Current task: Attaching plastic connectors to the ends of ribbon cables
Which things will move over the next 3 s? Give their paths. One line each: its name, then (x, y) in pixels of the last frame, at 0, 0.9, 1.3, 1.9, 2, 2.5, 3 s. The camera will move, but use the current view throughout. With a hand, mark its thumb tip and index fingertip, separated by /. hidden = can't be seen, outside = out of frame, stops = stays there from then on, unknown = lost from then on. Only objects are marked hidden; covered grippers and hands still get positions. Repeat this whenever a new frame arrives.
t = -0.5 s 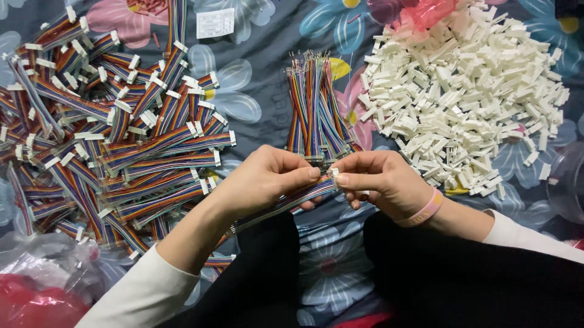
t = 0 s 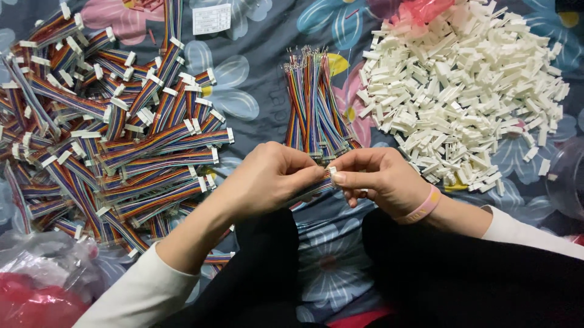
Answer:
rainbow ribbon cable: (308, 192) (317, 173) (320, 172) (318, 173) (319, 173) (326, 181) (151, 186)
white plastic connector: (333, 176) (334, 171) (334, 169) (328, 170) (328, 170) (328, 178) (176, 150)
left hand: (319, 174)/(320, 185) (322, 176)/(317, 188) (326, 174)/(319, 186) (316, 174)/(310, 185) (319, 173)/(311, 183) (327, 176)/(323, 183) (265, 139)/(255, 137)
right hand: (336, 179)/(331, 172) (337, 172)/(334, 164) (336, 170)/(332, 162) (332, 173)/(326, 168) (332, 173)/(327, 169) (333, 180)/(329, 175) (333, 200)/(336, 168)

